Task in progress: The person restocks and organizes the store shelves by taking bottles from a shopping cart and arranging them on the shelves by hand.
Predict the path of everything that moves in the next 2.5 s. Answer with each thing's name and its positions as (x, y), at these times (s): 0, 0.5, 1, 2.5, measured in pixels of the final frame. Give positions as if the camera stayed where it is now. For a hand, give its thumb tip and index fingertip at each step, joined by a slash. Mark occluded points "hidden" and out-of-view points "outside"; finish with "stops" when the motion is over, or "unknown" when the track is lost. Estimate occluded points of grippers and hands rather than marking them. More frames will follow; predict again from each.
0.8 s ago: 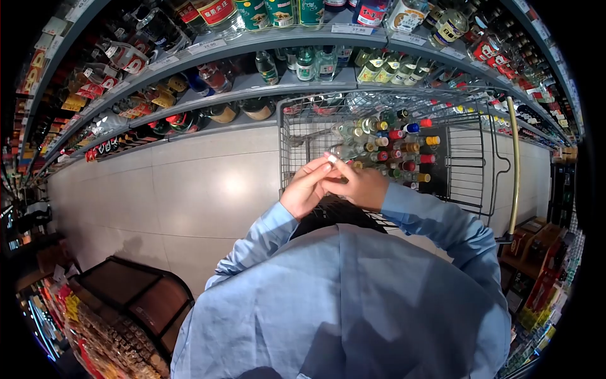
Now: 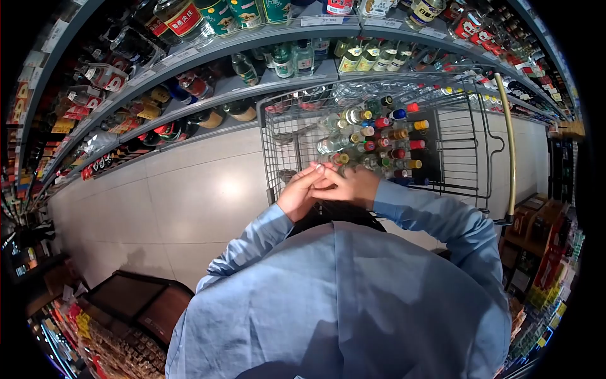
clear liquor bottle with gold cap and white-orange label: (330, 123) (330, 123) (326, 119) (375, 178)
left hand: (320, 168)/(332, 167) (289, 153)/(297, 153) (289, 162)/(295, 161) (343, 198)/(350, 169)
right hand: (340, 192)/(316, 195) (340, 127)/(344, 110) (329, 128)/(329, 116) (389, 143)/(397, 137)

